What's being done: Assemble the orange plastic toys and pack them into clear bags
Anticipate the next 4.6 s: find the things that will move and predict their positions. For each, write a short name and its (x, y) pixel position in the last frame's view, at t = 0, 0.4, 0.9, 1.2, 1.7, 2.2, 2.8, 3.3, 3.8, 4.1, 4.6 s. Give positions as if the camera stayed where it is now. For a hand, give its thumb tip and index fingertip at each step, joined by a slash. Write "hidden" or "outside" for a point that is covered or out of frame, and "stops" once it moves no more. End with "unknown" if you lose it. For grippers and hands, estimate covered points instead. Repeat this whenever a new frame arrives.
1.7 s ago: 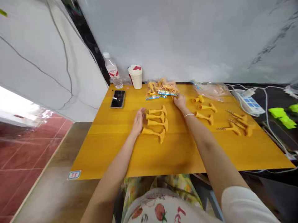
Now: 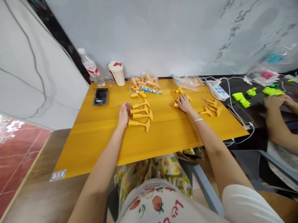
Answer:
capped orange corkscrew: (179, 105) (161, 104) (165, 105) (165, 105) (167, 105) (164, 103) stops
capped orange corkscrew: (185, 98) (169, 96) (166, 98) stops
pair of orange caps: (177, 91) (177, 91) (175, 90) (173, 91) (170, 92) stops
left hand: (122, 104)/(129, 102) (122, 104)/(128, 103) (123, 104)/(128, 103) (123, 104)/(128, 103) (119, 104)/(127, 102) (120, 104)/(127, 103) (120, 104)/(128, 103) (111, 105)/(118, 105) (112, 104)/(118, 105) (114, 106)/(120, 106) (121, 112)/(129, 110)
right hand: (177, 99)/(179, 95) (160, 97)/(163, 93) (171, 86)/(171, 87) (166, 91)/(165, 89) (156, 107)/(152, 103) (152, 113)/(148, 109) (152, 110)/(148, 106) (153, 113)/(148, 109) stops

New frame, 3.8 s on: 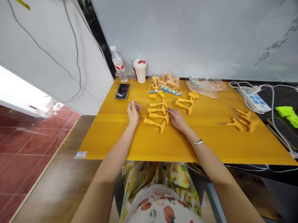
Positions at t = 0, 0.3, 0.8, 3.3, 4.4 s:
orange T-handle corkscrew: (159, 126) (159, 126) (159, 126) (159, 126) (169, 144)
orange plastic cap: (148, 121) (148, 121) (148, 121) (148, 121) (137, 139)
left hand: (132, 101)/(137, 102) (134, 102)/(139, 104) (140, 110)/(146, 109) (142, 110)/(145, 107) (149, 135)/(148, 140)
right hand: (171, 115)/(166, 111) (171, 114)/(166, 112) (170, 114)/(166, 113) (152, 171)/(144, 164) (171, 146)/(170, 149)

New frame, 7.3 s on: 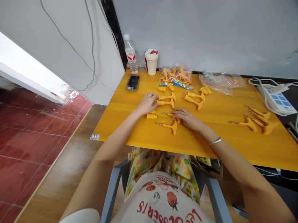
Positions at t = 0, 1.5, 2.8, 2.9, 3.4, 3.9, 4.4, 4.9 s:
orange T-handle corkscrew: (169, 103) (163, 98) (178, 109) stops
orange plastic cap: (160, 102) (151, 98) (150, 107) stops
orange plastic cap: (162, 98) hidden (162, 97) (164, 97) (161, 98) (151, 98) (149, 101) (149, 101)
orange plastic cap: (162, 89) (162, 89) (162, 89) (162, 89) (162, 89) (162, 89) (162, 89) (156, 85)
left hand: (158, 103)/(159, 100) (155, 92)/(155, 98) (161, 99)/(161, 94) (162, 99)/(164, 96) (160, 94)/(162, 95) (151, 94)/(148, 97) (156, 92)/(155, 90) (156, 89)/(158, 82)
right hand: (183, 119)/(173, 119) (179, 100)/(173, 98) (177, 102)/(178, 101) (178, 98)/(180, 97) (169, 99)/(169, 101) (176, 104)/(175, 107) (177, 102)/(173, 104) (167, 91)/(164, 87)

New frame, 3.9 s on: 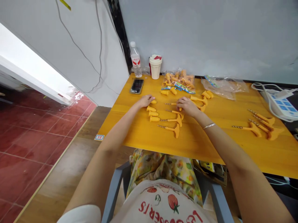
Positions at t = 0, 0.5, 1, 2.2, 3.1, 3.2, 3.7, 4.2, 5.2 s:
orange T-handle corkscrew: (174, 129) (174, 129) (174, 129) (174, 129) (173, 130) (173, 130) (178, 132) (175, 132) (187, 113)
orange plastic cap: (155, 119) (155, 119) (155, 119) (155, 119) (155, 119) (155, 119) (154, 115) (154, 115) (160, 111)
orange plastic cap: (164, 92) (164, 92) (159, 89) (151, 99) stops
orange plastic cap: (174, 91) (174, 91) (170, 90) (160, 93) stops
left hand: (154, 98)/(152, 100) (159, 96)/(158, 94) (159, 92)/(161, 86) (153, 102)/(152, 98) (158, 122)/(157, 116) (157, 123)/(157, 118) (156, 118)/(155, 113) (157, 117)/(155, 113) (164, 107)/(161, 111)
right hand: (179, 107)/(177, 110) (179, 106)/(175, 108) (169, 94)/(167, 91) (185, 111)/(181, 108) (182, 136)/(173, 133) (181, 137)/(173, 134) (182, 137)/(179, 137) (178, 136)/(173, 136) (188, 111)/(186, 114)

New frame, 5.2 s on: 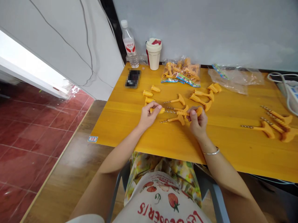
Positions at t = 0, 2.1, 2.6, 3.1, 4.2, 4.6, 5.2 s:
orange T-handle corkscrew: (190, 113) (179, 117) (177, 116) (174, 116) (168, 132) stops
orange T-handle corkscrew: (178, 119) (178, 119) (178, 119) (178, 119) (182, 109) (181, 110) (182, 116)
orange plastic cap: (158, 110) (161, 116) (161, 116) (157, 116) (154, 131) stops
orange plastic cap: hidden hidden hidden hidden (158, 106) (166, 109) (165, 116)
left hand: (162, 106)/(160, 110) (171, 118)/(171, 115) (170, 118)/(170, 114) (168, 120)/(167, 116) (157, 110)/(158, 105) (168, 113)/(167, 108) (172, 118)/(173, 114)
right hand: (192, 111)/(189, 115) (185, 107)/(178, 123) (178, 110)/(172, 122) (185, 111)/(181, 102) (183, 111)/(179, 107) (181, 111)/(176, 108) (180, 112)/(178, 111)

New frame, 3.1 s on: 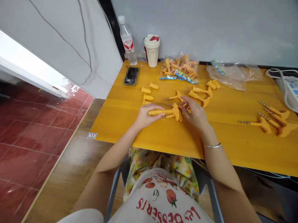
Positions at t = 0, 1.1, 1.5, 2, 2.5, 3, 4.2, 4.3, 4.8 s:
orange T-handle corkscrew: (172, 111) (166, 128) stops
orange T-handle corkscrew: (177, 116) (180, 105) (178, 106) (179, 111) (179, 109) (178, 108) (162, 119) stops
orange plastic cap: (155, 112) (153, 127) stops
orange plastic cap: hidden (156, 102) (164, 105) (162, 111) (158, 108) (157, 108) (151, 120) (148, 121) (148, 121)
orange plastic cap: (147, 103) (147, 103) (147, 103) (147, 103) (147, 103) (147, 103) (147, 103) (148, 104) (152, 96)
left hand: (165, 116)/(164, 112) (155, 106)/(156, 102) (166, 109)/(165, 104) (170, 114)/(171, 110) (167, 112)/(168, 108) (166, 110)/(166, 105) (155, 117)/(156, 115) (151, 109)/(152, 106) (155, 102)/(155, 96)
right hand: (183, 107)/(179, 98) (180, 107)/(177, 103) (178, 107)/(174, 105) (177, 108)/(176, 107) (175, 111)/(175, 115) (177, 109)/(176, 109) (185, 107)/(180, 103) (186, 109)/(179, 105) (184, 110)/(183, 110)

